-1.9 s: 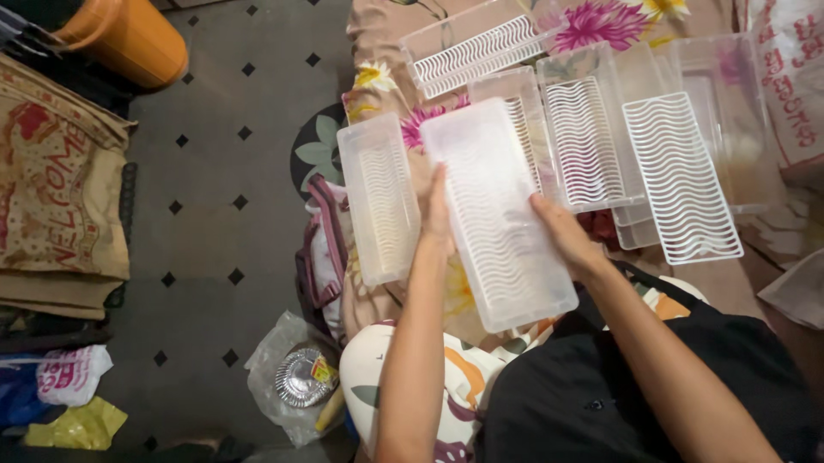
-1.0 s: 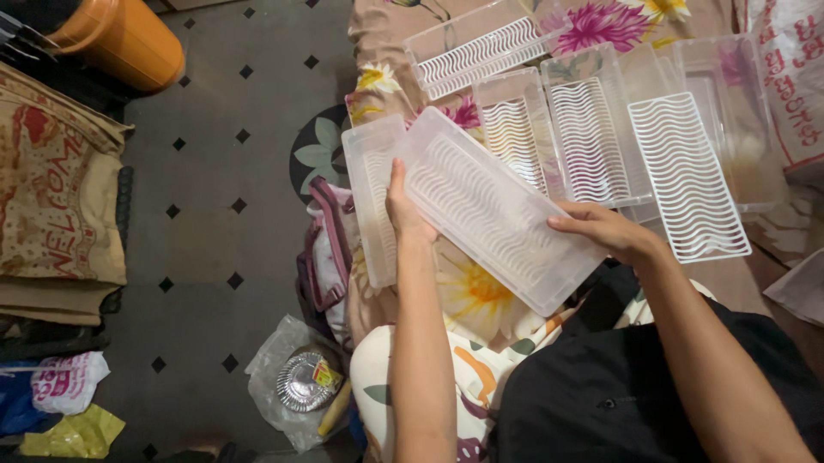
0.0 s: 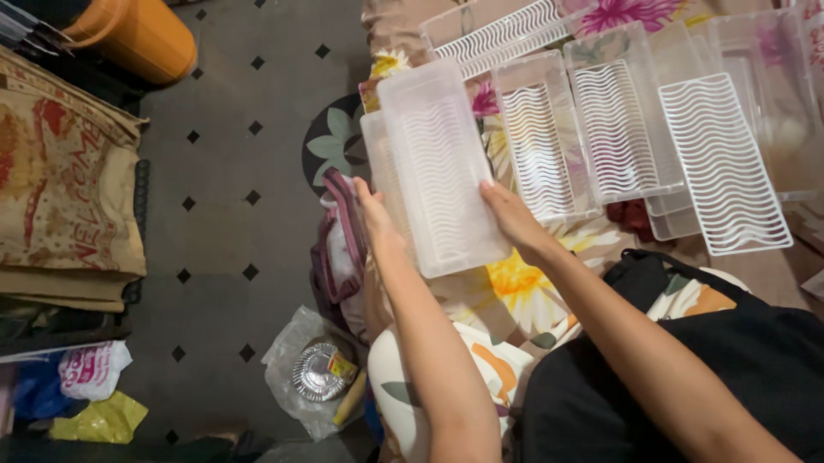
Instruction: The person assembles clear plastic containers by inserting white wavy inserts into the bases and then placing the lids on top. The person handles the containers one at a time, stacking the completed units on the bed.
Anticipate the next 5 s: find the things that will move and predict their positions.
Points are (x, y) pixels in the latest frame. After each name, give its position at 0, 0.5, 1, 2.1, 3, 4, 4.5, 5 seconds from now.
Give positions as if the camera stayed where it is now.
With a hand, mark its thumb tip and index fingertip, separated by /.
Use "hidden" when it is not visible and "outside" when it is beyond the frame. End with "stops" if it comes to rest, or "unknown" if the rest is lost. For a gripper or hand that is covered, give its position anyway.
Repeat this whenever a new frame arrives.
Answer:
white wavy insert: (722, 163) (722, 163) (722, 163) (750, 169) (807, 111) (764, 122) stops
clear container base with wavy insert: (543, 139) (543, 139) (583, 143) (552, 169) (552, 169) (552, 169) (552, 169) (537, 165)
clear plastic lid: hidden hidden hidden (709, 132) (750, 115) (749, 119) (627, 134) (564, 152)
left hand: (359, 178)/(388, 182) (425, 167)/(421, 168) (568, 202)/(556, 181) (694, 221)/(693, 221) (770, 202)/(754, 212) (781, 202)/(752, 224) (643, 254)/(643, 239) (531, 217)/(507, 207)
right hand: (483, 187)/(473, 180) (466, 206)/(460, 192) (655, 184)/(674, 155) (800, 207)/(800, 209) outside (773, 161)/(776, 143) (627, 204)/(633, 152) (547, 237)/(575, 183)

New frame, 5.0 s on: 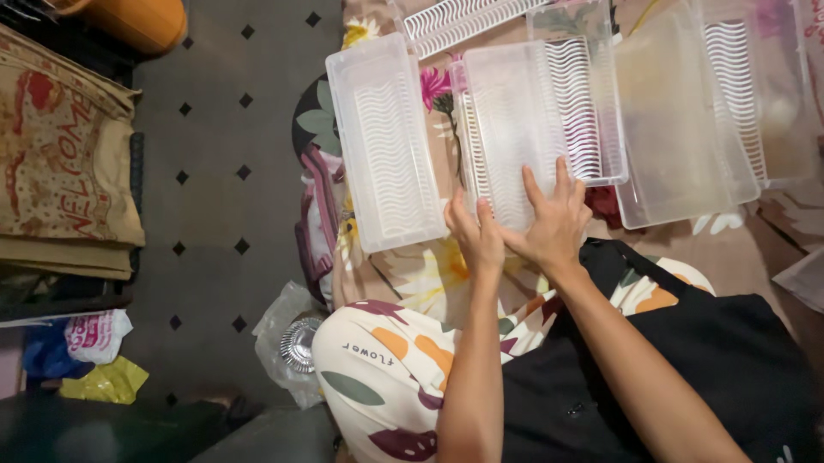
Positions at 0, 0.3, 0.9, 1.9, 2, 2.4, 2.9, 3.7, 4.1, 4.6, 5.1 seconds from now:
clear container base with wavy insert: (496, 148) (499, 146) (502, 145) (526, 178) (536, 171) (508, 180) (543, 163) (608, 172) (590, 153) (535, 140) (502, 151)
clear plastic lid: (515, 135) (495, 135) (500, 137) (533, 195) (540, 191) (504, 190) (535, 177) (604, 171) (582, 152) (523, 137) (490, 148)
left hand: (482, 203)/(461, 192) (488, 198)/(481, 193) (486, 208)/(480, 204) (523, 199)/(511, 175) (525, 194)/(516, 172) (394, 154)/(404, 144) (425, 134)/(438, 144) (462, 191)/(479, 176) (480, 188)/(488, 178) (497, 185)/(504, 168) (468, 165)/(460, 148)
right hand: (494, 224)/(523, 169) (491, 221)/(502, 172) (493, 224)/(510, 178) (618, 267)/(572, 236) (621, 269)/(583, 234) (549, 315)/(538, 281) (440, 346)/(450, 330) (597, 205)/(591, 176) (559, 201)/(578, 167) (575, 215)/(562, 194) (565, 229)/(564, 196)

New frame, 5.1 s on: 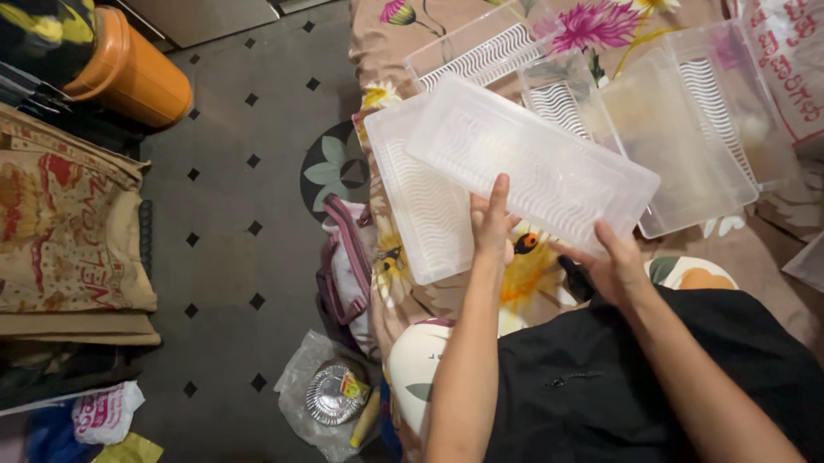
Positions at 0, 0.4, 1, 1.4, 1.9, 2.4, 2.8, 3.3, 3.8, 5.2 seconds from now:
clear container base with wavy insert: (532, 166) (532, 168) (619, 162) (571, 144) (507, 205) (498, 203) stops
clear plastic lid: (532, 161) (532, 161) (619, 156) (572, 137) (509, 199) (499, 195) stops
clear container base with wavy insert: (566, 105) (566, 105) (566, 105) (566, 105) (566, 105) (566, 105) (566, 105) (574, 113) (527, 157) (523, 181)
clear plastic lid: (675, 144) (675, 144) (675, 144) (675, 144) (675, 144) (696, 110) (673, 27) (582, 72) (528, 102) (527, 148)
left hand: (503, 181)/(487, 170) (453, 181)/(459, 172) (484, 188)/(529, 191) (529, 206)/(527, 174) (542, 220)/(519, 203) (530, 206)/(523, 192) (525, 202)/(520, 188) (524, 200)/(522, 191) (508, 186)/(493, 174) (517, 207)/(474, 184)
right hand: (603, 222)/(589, 197) (648, 208)/(600, 182) (672, 164)/(633, 154) (591, 175)/(572, 174) (555, 204)/(559, 194) (675, 182)/(702, 166) (606, 151)/(600, 141) (549, 185)/(605, 123) (532, 235)/(568, 168) (543, 185)/(557, 157)

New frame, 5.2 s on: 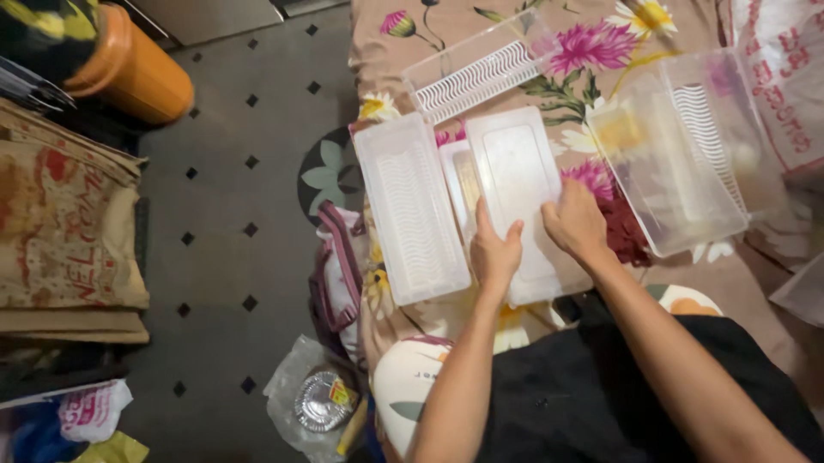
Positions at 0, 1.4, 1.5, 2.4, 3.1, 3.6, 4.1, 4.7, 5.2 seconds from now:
clear container base with wavy insert: (525, 208) (538, 209) (535, 205) (541, 193) (537, 169) (566, 159) (579, 163) (512, 203) (496, 183)
clear plastic lid: (527, 203) (541, 207) (538, 204) (544, 191) (537, 164) (567, 155) (579, 158) (513, 198) (496, 180)
left hand: (519, 223)/(477, 196) (528, 215)/(489, 189) (526, 212)/(489, 189) (509, 192)/(501, 205) (484, 180)/(464, 165) (478, 184)/(474, 175) (508, 190)/(503, 182) (449, 186)/(432, 168) (485, 190)/(468, 169)
right hand: (546, 201)/(562, 173) (543, 103)/(545, 125) (544, 111)/(543, 132) (580, 196)/(575, 197) (623, 163)/(673, 133) (664, 162)/(622, 149) (644, 155)/(611, 150) (530, 164)/(524, 160) (518, 183)/(511, 171)

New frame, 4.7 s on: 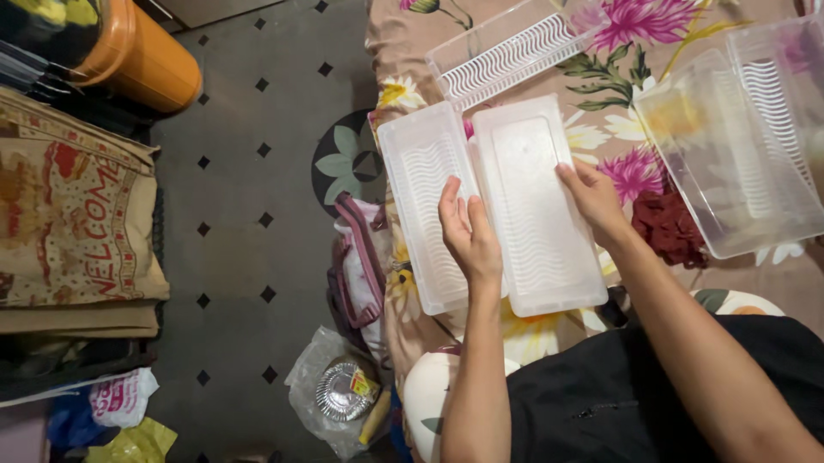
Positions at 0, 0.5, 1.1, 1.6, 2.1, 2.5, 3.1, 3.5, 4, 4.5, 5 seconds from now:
clear container base with wavy insert: (538, 210) (523, 192) (510, 193) stops
clear plastic lid: (539, 205) (523, 188) (511, 189) stops
clear container base with wavy insert: (512, 50) (512, 50) (512, 50) (543, 65) (608, 164) (608, 166) (585, 157) (587, 153) (585, 159) (611, 180) (654, 179)
clear plastic lid: (727, 157) (727, 157) (727, 157) (727, 157) (727, 157) (729, 164) (647, 147) (605, 140) (599, 147) (651, 179) (690, 189)
left hand: (473, 200)/(454, 178) (514, 204)/(494, 181) (537, 217)/(523, 194) (537, 219)/(524, 196) (545, 229)/(538, 207) (638, 267)/(635, 247) (583, 236)/(571, 223) (580, 231)/(564, 220) (580, 236)/(564, 235) (616, 257)/(589, 240) (631, 270)/(602, 245)
right hand: (560, 168)/(551, 162) (547, 191)/(538, 175) (545, 117)/(541, 80) (544, 122)/(549, 118) (699, 183)/(760, 150) (755, 194)/(762, 180) (585, 217)/(640, 163) (561, 209)/(596, 144) (561, 225)/(583, 151) (639, 218)/(656, 188) (690, 242)/(648, 227)

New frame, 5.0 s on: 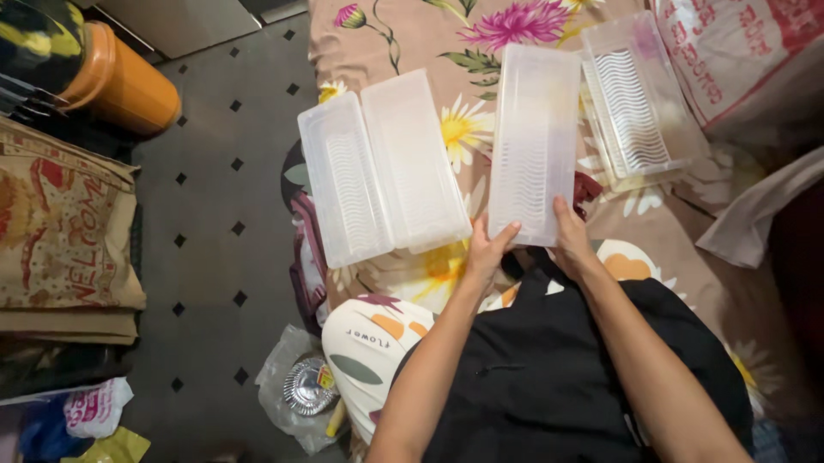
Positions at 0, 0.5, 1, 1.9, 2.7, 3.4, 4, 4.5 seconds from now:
clear container base with wavy insert: (533, 149) (548, 160) (535, 158) (538, 145) (529, 150) (524, 178) (552, 122) (561, 131)
clear plastic lid: (536, 144) (550, 155) (536, 154) (538, 141) (528, 145) (524, 173) (552, 118) (561, 127)
left hand: (518, 225)/(501, 210) (531, 233)/(506, 215) (524, 229)/(503, 212) (500, 113)/(485, 138) (453, 51)/(460, 76) (503, 57)/(497, 69) (546, 166)/(523, 173) (543, 193)/(534, 180)
right hand: (560, 197)/(537, 192) (569, 180)/(549, 172) (574, 141)/(543, 142) (589, 192)/(569, 176) (577, 199)/(560, 167) (565, 200)/(553, 171) (589, 164)/(566, 157) (580, 168)/(575, 141)

